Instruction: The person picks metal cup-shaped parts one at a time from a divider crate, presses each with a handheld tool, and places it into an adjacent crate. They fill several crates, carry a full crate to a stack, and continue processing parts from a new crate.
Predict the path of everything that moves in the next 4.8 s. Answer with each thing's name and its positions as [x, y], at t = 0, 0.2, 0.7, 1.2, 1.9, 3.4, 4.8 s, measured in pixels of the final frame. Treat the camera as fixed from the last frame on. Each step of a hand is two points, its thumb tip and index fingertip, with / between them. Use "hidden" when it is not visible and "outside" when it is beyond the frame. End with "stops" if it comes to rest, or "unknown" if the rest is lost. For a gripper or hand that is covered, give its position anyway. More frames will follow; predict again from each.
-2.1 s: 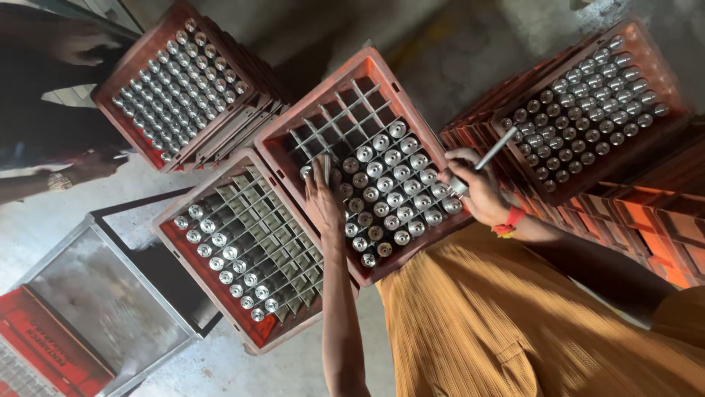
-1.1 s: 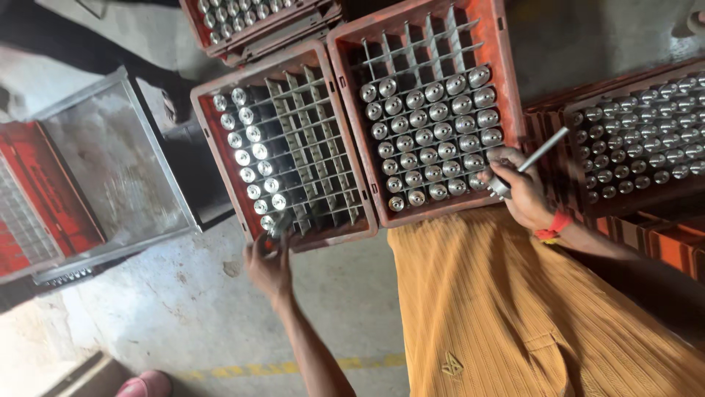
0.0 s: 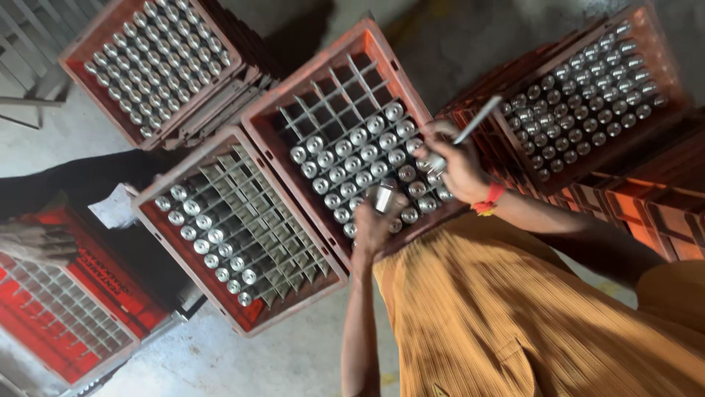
metal hand tool with rod handle: [459, 138] [482, 122] [481, 151] [447, 160] [427, 171] [465, 147] [478, 123]
shiny metal cup part: [384, 198] [329, 146] [331, 131] stops
shiny metal cup part: [245, 298] [245, 298] [245, 298] [243, 304] [410, 221] [348, 119] [348, 119]
shiny metal cup part: [249, 277] [249, 277] [249, 277] [249, 277] [249, 277] [251, 273] [372, 126]
left hand: [402, 199]/[385, 184] [345, 153]/[320, 134] [288, 257]/[276, 247] [255, 280]/[240, 286] [421, 218]/[410, 211] [270, 263]/[248, 270] [377, 142]/[353, 123]
right hand: [428, 141]/[424, 133] [454, 123]/[452, 114] [452, 156]/[448, 149] [424, 167]/[419, 161] [401, 180]/[394, 174] [440, 154]/[436, 149] [448, 124]/[445, 116]

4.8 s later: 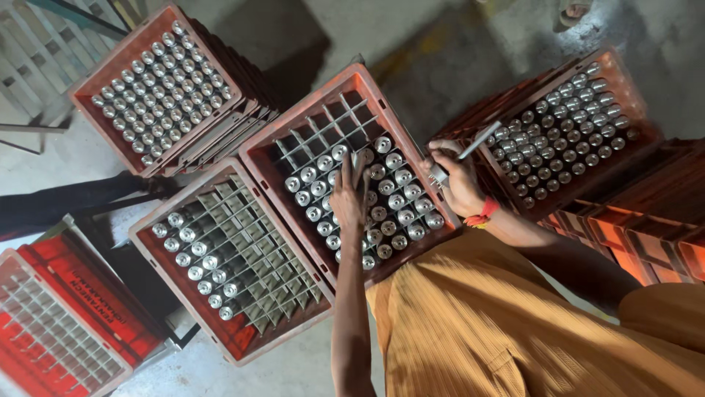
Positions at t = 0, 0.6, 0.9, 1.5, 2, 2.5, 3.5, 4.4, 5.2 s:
metal hand tool with rod handle: [463, 154] [473, 171] [451, 178] [417, 202] [432, 205] [482, 157] [453, 184] [417, 213] [451, 142]
shiny metal cup part: [362, 158] [357, 141] stops
shiny metal cup part: [226, 313] [226, 313] [226, 312] [364, 248] [422, 240] [372, 153] [372, 130] stops
shiny metal cup part: [230, 290] [230, 290] [230, 290] [230, 290] [230, 290] [230, 290] [233, 288] [400, 247] [295, 183]
left hand: [368, 171]/[346, 153] [259, 280]/[235, 283] [242, 293]/[224, 301] [382, 233]/[372, 232] [436, 242]/[423, 233] [380, 162]/[359, 145] [248, 274]/[229, 281] [419, 248]/[402, 231] [305, 195]/[287, 185]
right hand: [435, 155]/[432, 148] [446, 174]/[442, 169] [427, 184]/[423, 178] [393, 211]/[388, 206] [407, 217]/[401, 212] [455, 160]/[454, 152] [428, 188]/[424, 182] [390, 217]/[385, 213] [423, 145]/[420, 136]

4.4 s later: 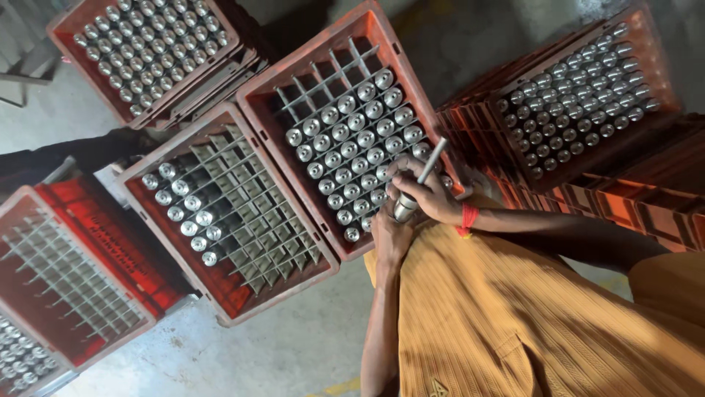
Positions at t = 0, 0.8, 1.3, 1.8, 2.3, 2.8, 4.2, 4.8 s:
metal hand tool with rod handle: [423, 176] [463, 102] [462, 138] [455, 150] [423, 173] [422, 178] [463, 152] [414, 168]
shiny metal cup part: [404, 208] [295, 135] [280, 119] stops
shiny metal cup part: [209, 258] [209, 258] [209, 258] [211, 254] [318, 224] [408, 206] [267, 100] [267, 100]
shiny metal cup part: [214, 233] [214, 233] [214, 233] [214, 233] [214, 233] [214, 233] [216, 232] [386, 217]
left hand: [421, 214]/[404, 196] [305, 154]/[286, 142] [277, 195]/[269, 191] [226, 241]/[213, 253] [339, 204]/[338, 214] [425, 215]/[415, 202] [235, 219]/[215, 232] [404, 212]/[389, 203]
right hand: [394, 179]/[389, 174] [433, 104]/[431, 95] [436, 143]/[433, 136] [431, 158]/[427, 152] [400, 184]/[394, 179] [396, 187]/[389, 181] [438, 156]/[434, 150] [389, 177]/[384, 174]

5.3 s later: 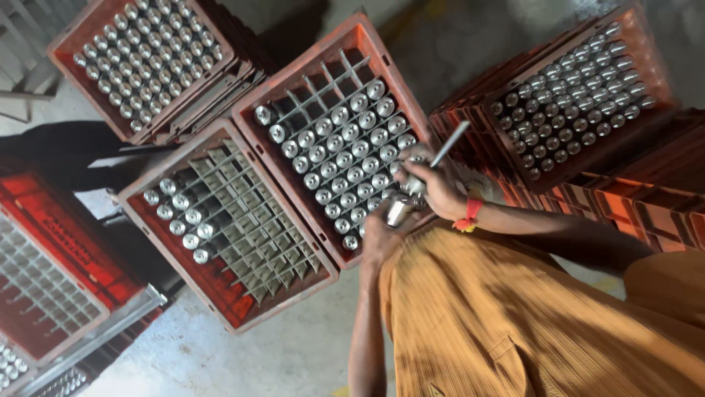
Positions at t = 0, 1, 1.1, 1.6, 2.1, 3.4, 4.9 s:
metal hand tool with rod handle: [436, 160] [470, 142] [462, 143] [450, 161] [415, 173] [460, 142] [474, 110]
shiny metal cup part: [398, 213] [294, 120] stops
shiny metal cup part: [202, 256] [207, 259] [206, 257] [231, 285] [400, 213] [280, 101] [280, 101]
shiny metal cup part: [205, 230] [205, 230] [205, 230] [205, 230] [205, 230] [209, 230] [316, 126]
left hand: [419, 218]/[403, 201] [230, 250]/[199, 261] [223, 247]/[197, 254] [243, 294]/[234, 269] [421, 214]/[405, 203] [234, 224]/[204, 224] [329, 136]/[305, 115]
right hand: [408, 164]/[405, 157] [444, 144]/[440, 139] [436, 147]/[431, 142] [428, 169]/[425, 162] [387, 182]/[381, 178] [432, 149]/[429, 142] [447, 109]/[445, 101]

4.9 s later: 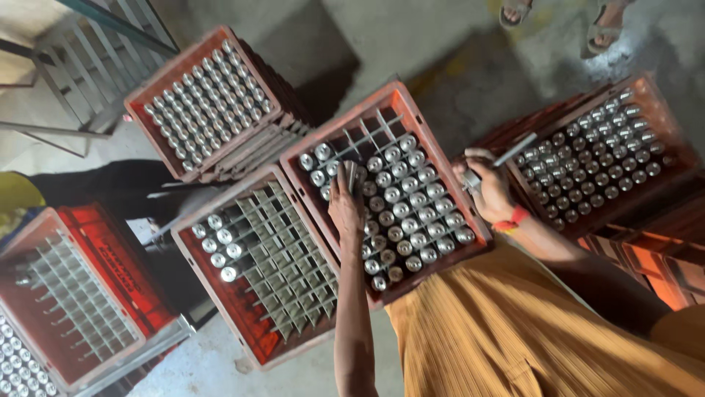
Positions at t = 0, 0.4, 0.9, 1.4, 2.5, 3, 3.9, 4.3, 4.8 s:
metal hand tool with rod handle: [496, 163] [493, 178] [481, 188] [435, 203] [481, 177] [489, 183] [428, 215] [460, 179] [483, 180]
shiny metal cup part: [351, 174] [350, 158] stops
shiny metal cup part: [228, 273] [228, 273] [224, 280] [394, 248] [340, 143] stops
shiny metal cup part: [233, 250] [233, 250] [233, 250] [233, 250] [233, 250] [235, 251] [416, 254] [407, 232] [366, 149]
left hand: [359, 182]/[339, 163] [310, 217]/[301, 209] [241, 270]/[219, 276] [406, 241]/[400, 237] [348, 181]/[343, 169] [250, 235]/[226, 244] [429, 253]/[417, 244] [426, 233]/[401, 219] [366, 180]/[359, 164]
right hand: [469, 161]/[468, 154] [468, 180]/[465, 175] [458, 192]/[454, 185] [409, 210]/[405, 204] [453, 179]/[452, 173] [463, 187]/[462, 182] [403, 222]/[399, 216] [433, 179]/[433, 175] [455, 181]/[452, 176]

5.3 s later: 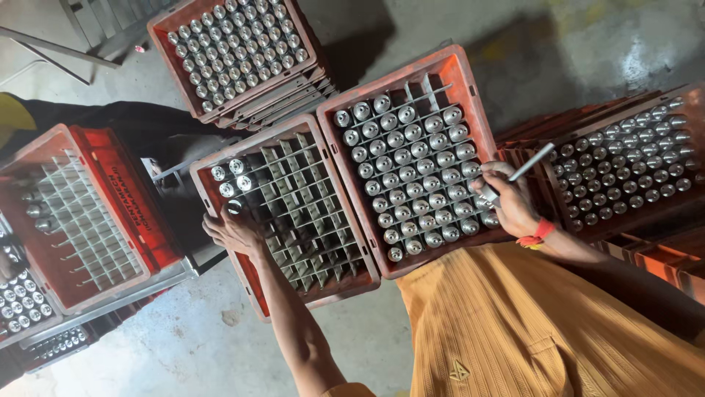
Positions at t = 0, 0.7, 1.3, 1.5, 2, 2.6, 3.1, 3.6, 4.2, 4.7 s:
metal hand tool with rod handle: [513, 178] [459, 189] [496, 158] [524, 150] [511, 182] [517, 186] [458, 181] [473, 161] [514, 174] [512, 177]
shiny metal cup part: [233, 208] [405, 231] [433, 203] [393, 125] [402, 94] stops
shiny metal cup part: [243, 183] [243, 183] [243, 183] [243, 183] [243, 183] [241, 218] [431, 219] [439, 203] [427, 107] [427, 107]
left hand: [247, 196]/[222, 199] [412, 225]/[407, 218] [438, 207]/[423, 190] [397, 132]/[373, 112] [323, 175]/[317, 169] [253, 214]/[231, 218] [443, 221]/[430, 212] [451, 215]/[440, 203] [374, 150]/[365, 141] [234, 185]/[219, 185]
right hand: [487, 176]/[487, 171] [436, 197]/[431, 189] [472, 154]/[473, 148] [497, 145]/[498, 137] [484, 180]/[483, 174] [490, 187]/[487, 181] [433, 184]/[428, 177] [447, 164]/[444, 157] [486, 176]/[485, 169] [486, 179]/[482, 174]

